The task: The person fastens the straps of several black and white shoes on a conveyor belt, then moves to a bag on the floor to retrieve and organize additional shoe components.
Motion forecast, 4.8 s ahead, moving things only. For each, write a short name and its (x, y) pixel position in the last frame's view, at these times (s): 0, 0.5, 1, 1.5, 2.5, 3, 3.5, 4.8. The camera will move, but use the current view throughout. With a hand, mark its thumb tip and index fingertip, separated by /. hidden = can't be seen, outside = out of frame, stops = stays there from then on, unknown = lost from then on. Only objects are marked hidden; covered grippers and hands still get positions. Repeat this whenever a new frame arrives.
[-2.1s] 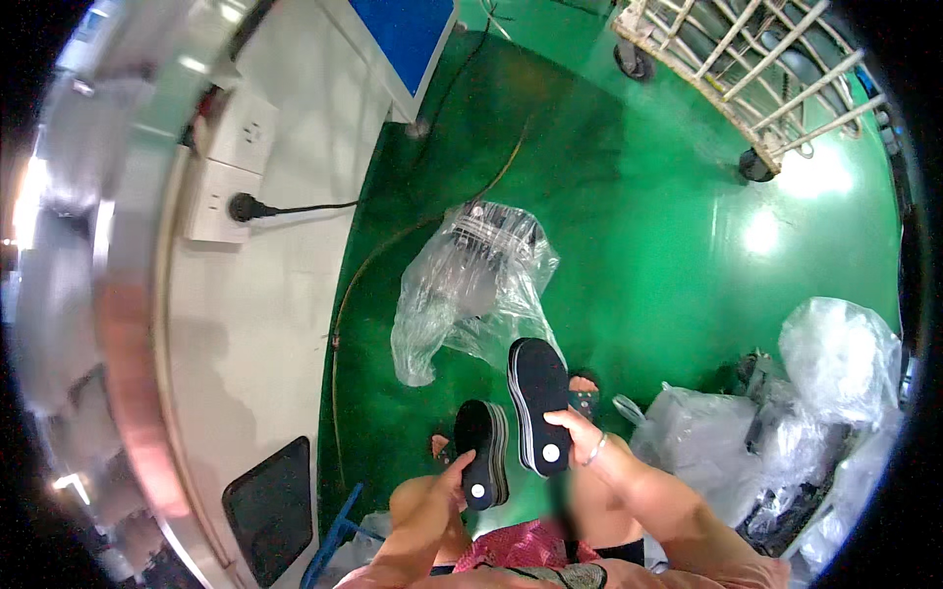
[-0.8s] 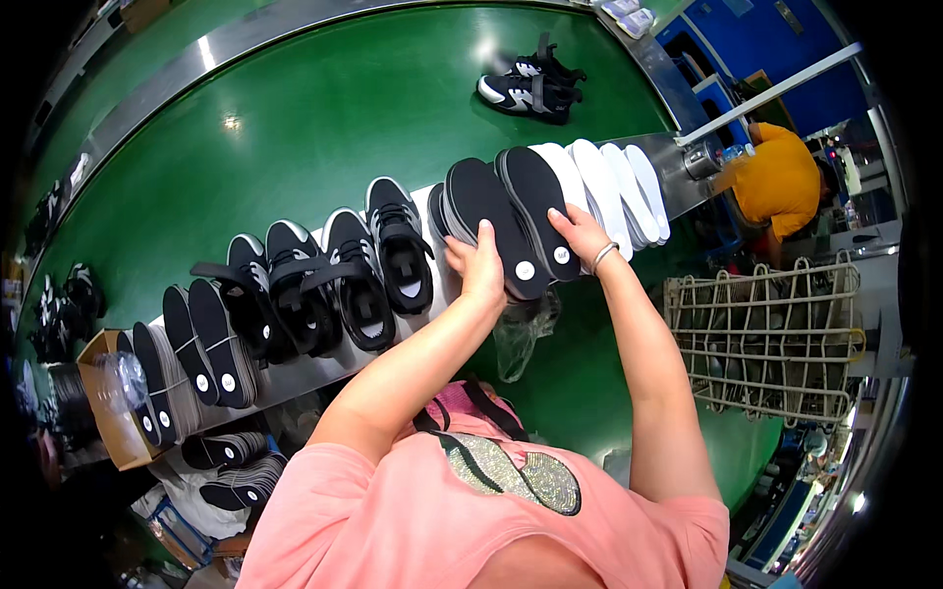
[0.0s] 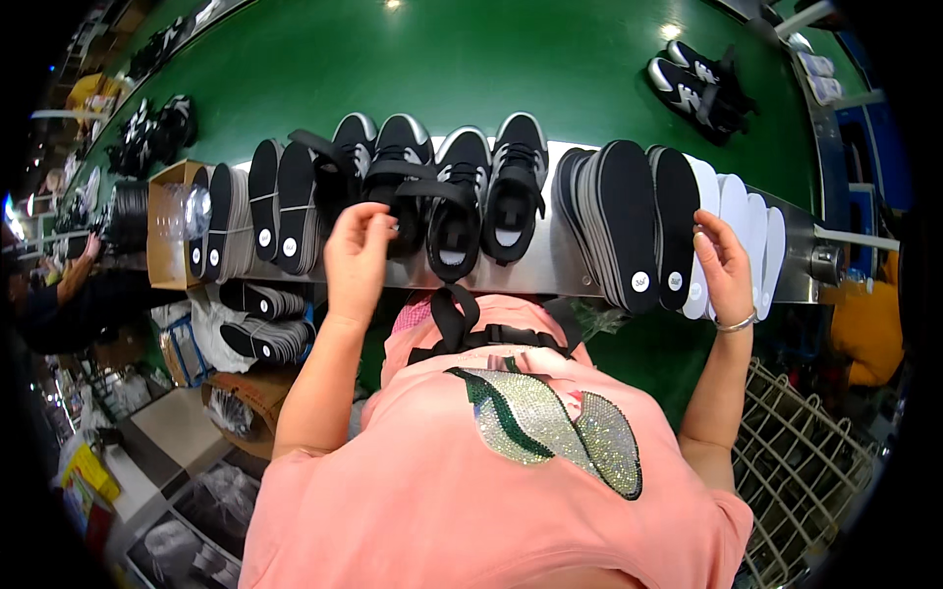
black and white sneaker: (342, 165) (349, 163) (328, 45) (294, 80) stops
black and white sneaker: (399, 177) (407, 185) (377, 70) (381, 76) stops
black and white sneaker: (458, 202) (458, 202) (458, 202) (390, 157) (422, 171) (425, 183) stops
black insole with grey underside: hidden hidden hidden hidden (638, 209) (426, 200) (432, 202) (444, 204)
left hand: (395, 217)/(398, 210) (380, 215)/(347, 188) (347, 68)/(324, 46) (398, 180)/(373, 144) (432, 185)/(435, 170) (415, 152)/(426, 144) (426, 150)/(431, 146) (421, 146)/(422, 149)
right hand: (697, 238)/(699, 213) (542, 266)/(532, 233) (613, 212)/(633, 191) (575, 236)/(605, 203) (626, 235)/(656, 218) (441, 229)/(447, 226) (443, 237)/(451, 226) (445, 247)/(456, 236)

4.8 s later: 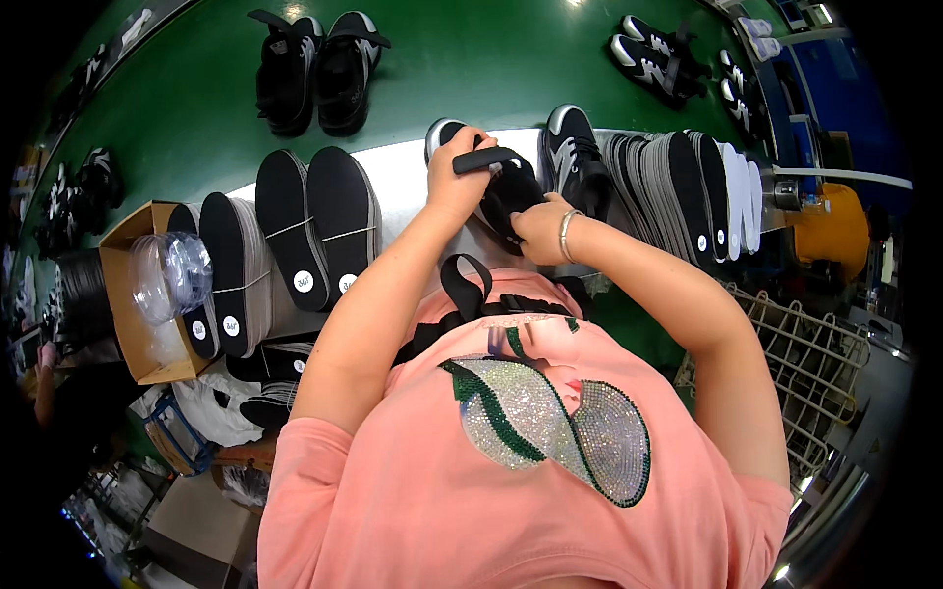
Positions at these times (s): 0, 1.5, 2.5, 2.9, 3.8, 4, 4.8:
black and white sneaker: (491, 184) (469, 181) (456, 169) stops
black and white sneaker: (576, 165) (576, 165) (568, 180) (560, 181) (554, 187) (560, 200) (552, 196)
black insole with grey underside: (511, 202) (485, 197) (478, 198) (478, 198) (478, 198) hidden hidden
black insole with grey underside: hidden hidden (704, 179) (722, 159) (639, 135) (647, 171) (567, 221)
left hand: (492, 141)/(486, 144) (187, 228)/(183, 216) (569, 188)/(576, 152) (574, 224)/(583, 146) (559, 203)/(584, 156) (572, 187)/(567, 160) (566, 163)/(556, 163)
right hand: (528, 246)/(527, 233) (503, 260)/(493, 225) (699, 197)/(719, 190) (719, 168)/(727, 158) (619, 155)/(621, 149) (638, 169)/(640, 164) (570, 252)/(582, 235)

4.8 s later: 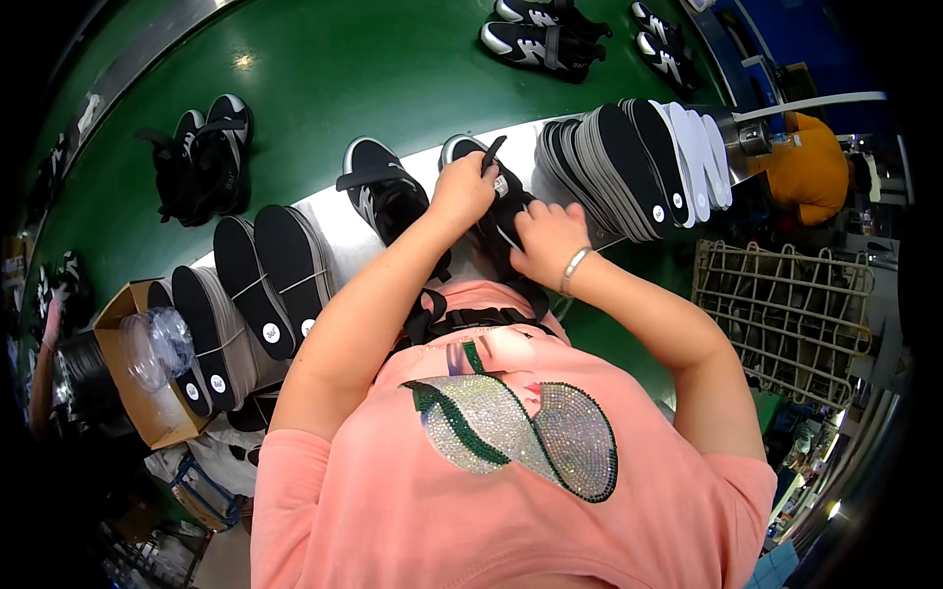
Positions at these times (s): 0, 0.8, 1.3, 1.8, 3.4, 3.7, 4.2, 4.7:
black and white sneaker: (489, 202) (494, 206) (494, 207) (494, 210) (484, 215) (483, 214) (490, 213) (455, 208)
black insole with grey underside: (508, 224) (508, 227) (510, 229) (510, 234) (502, 246) (497, 238) (508, 234) (462, 233)
left hand: (494, 166)/(487, 167) (493, 168)/(489, 177) (493, 170)/(485, 175) (488, 173)/(481, 175) (491, 177)/(484, 179) (497, 174)/(486, 168) (256, 232)/(257, 221) (302, 251)/(267, 217)
right hand: (517, 254)/(527, 234) (518, 242)/(518, 241) (527, 246)/(526, 243) (524, 264)/(522, 249) (498, 206)/(497, 215) (534, 210)/(526, 218) (548, 217)/(545, 202) (481, 243)/(482, 223)

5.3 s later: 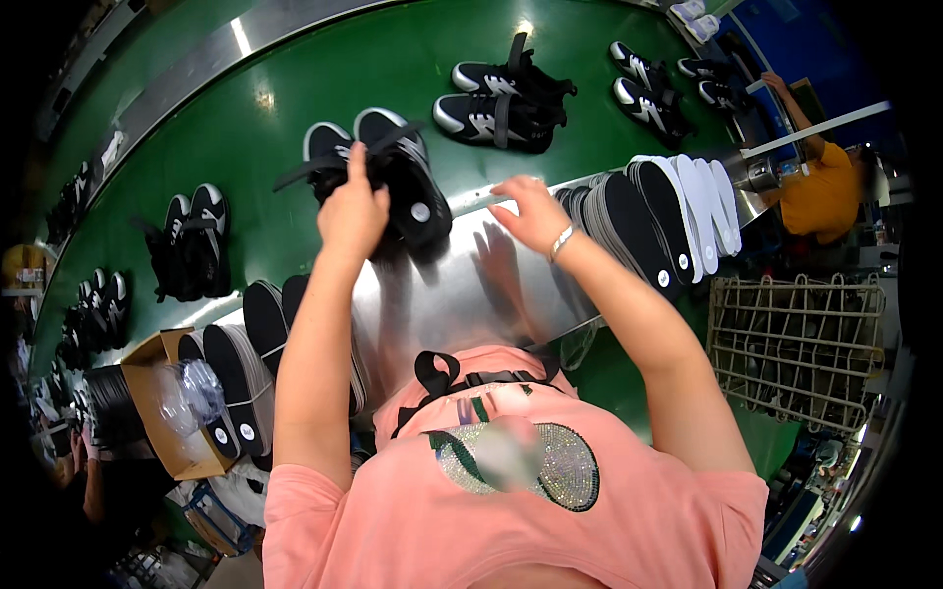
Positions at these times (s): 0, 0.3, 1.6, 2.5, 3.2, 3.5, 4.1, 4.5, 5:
black and white sneaker: (339, 177) (269, 219) stops
black and white sneaker: (404, 178) (314, 205) stops
black and white sneaker: (494, 122) (492, 123) (465, 230) (462, 260) (460, 261) (461, 258) (461, 261) (461, 261) (457, 268)
black and white sneaker: (510, 82) (509, 84) (515, 220) stops
black insole with grey underside: (415, 200) (362, 182) stops
black insole with grey underside: hidden hidden (635, 228) (488, 266) (481, 271) (478, 269) (480, 272) (487, 276) (470, 286)
left hand: (382, 195)/(361, 153) (399, 229)/(383, 198) (489, 248)/(483, 222) (462, 233)/(469, 221) (469, 231)/(470, 223) (471, 234)/(469, 222) (467, 224)/(464, 223) (467, 225)/(465, 225) (454, 223)/(454, 224)
right hand: (495, 210)/(498, 195) (551, 135)/(547, 120) (627, 246)/(647, 224) (505, 290)/(505, 283) (502, 291)/(501, 287) (496, 285)/(497, 282) (507, 295)/(506, 289) (495, 302)/(494, 291) (502, 260)/(496, 270)

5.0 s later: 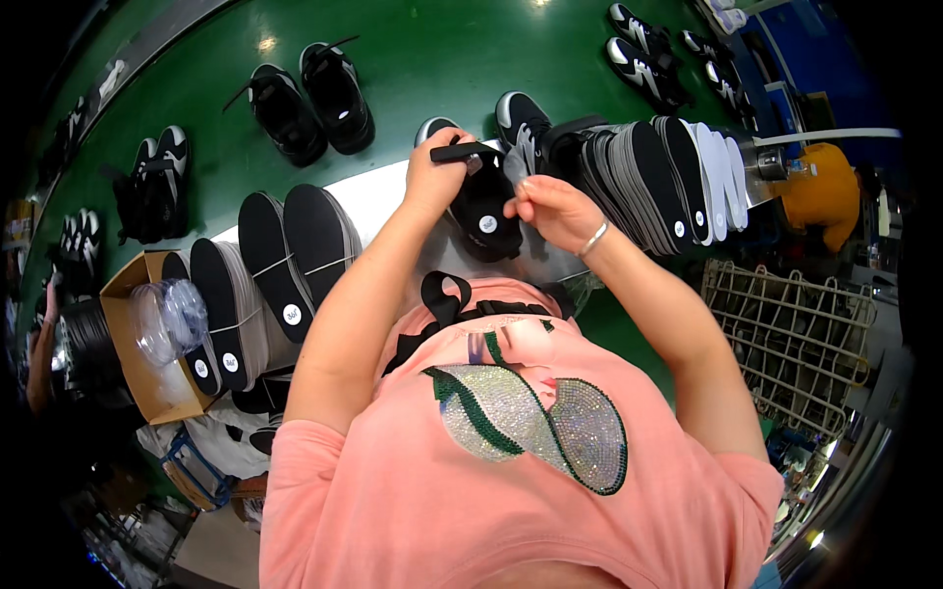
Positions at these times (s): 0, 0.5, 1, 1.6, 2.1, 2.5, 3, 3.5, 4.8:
black and white sneaker: (471, 191) (458, 182) (463, 186) (458, 176) stops
black and white sneaker: (536, 144) (536, 144) (536, 144) (536, 173) (541, 190) (538, 191) (537, 193) (533, 190) (539, 196)
black insole with grey underside: (483, 214) (475, 195) (481, 207) hidden hidden hidden hidden hidden hidden
black insole with grey underside: hidden hidden hidden hidden (679, 159) (626, 252) (577, 221) (549, 213) (554, 221)
left hand: (473, 144)/(472, 146) (493, 229)/(496, 215) (135, 326)/(109, 333) (568, 183)/(557, 126) (560, 173)/(546, 152) (558, 158)/(542, 145) (551, 166)/(538, 151) stops
right hand: (525, 182)/(517, 193) (515, 242)/(511, 235) (498, 255)/(486, 237) (567, 236)/(572, 219) (678, 180)/(699, 174) (618, 233)/(618, 246) (594, 259)/(603, 236) (560, 218)/(560, 217) (570, 252)/(567, 244)

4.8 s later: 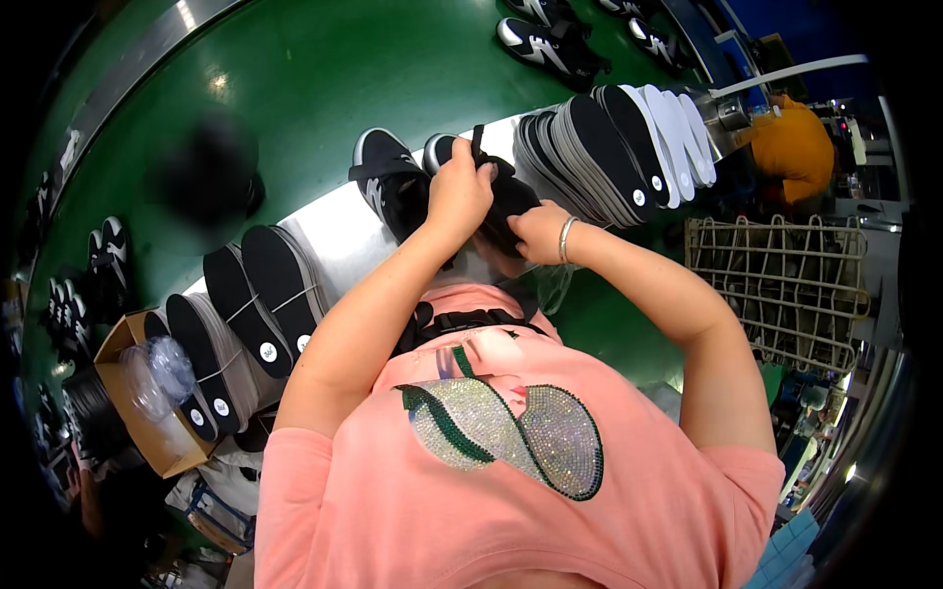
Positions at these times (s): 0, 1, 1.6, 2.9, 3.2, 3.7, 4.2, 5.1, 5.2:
black and white sneaker: (480, 194) (476, 200) (476, 196) (329, 106) stops
black and white sneaker: (548, 52) (548, 52) (548, 52) (526, 28) (519, 45) (459, 68) (452, 180) (438, 200) (437, 199)
black and white sneaker: (542, 12) (542, 12) (542, 12) (542, 12) outside (511, 42) (499, 155) (482, 138) (482, 138)
black insole with grey underside: (505, 215) hidden (497, 213) (365, 94) (365, 94) (365, 94) hidden hidden hidden
left hand: (489, 164)/(469, 149) (521, 185)/(497, 148) (118, 390)/(103, 391) (369, 177)/(351, 149) (399, 252)/(380, 210) (398, 172)/(387, 162) (463, 223)/(426, 181) (426, 139)/(437, 161) (427, 140)/(436, 162)
right hand: (525, 245)/(523, 236) (539, 202)/(535, 205) (516, 262)/(509, 230) (543, 58)/(545, 45) (541, 48)/(536, 28) (476, 78)/(485, 76) (508, 226)/(510, 208) (455, 172)/(440, 152) (452, 173)/(437, 156)

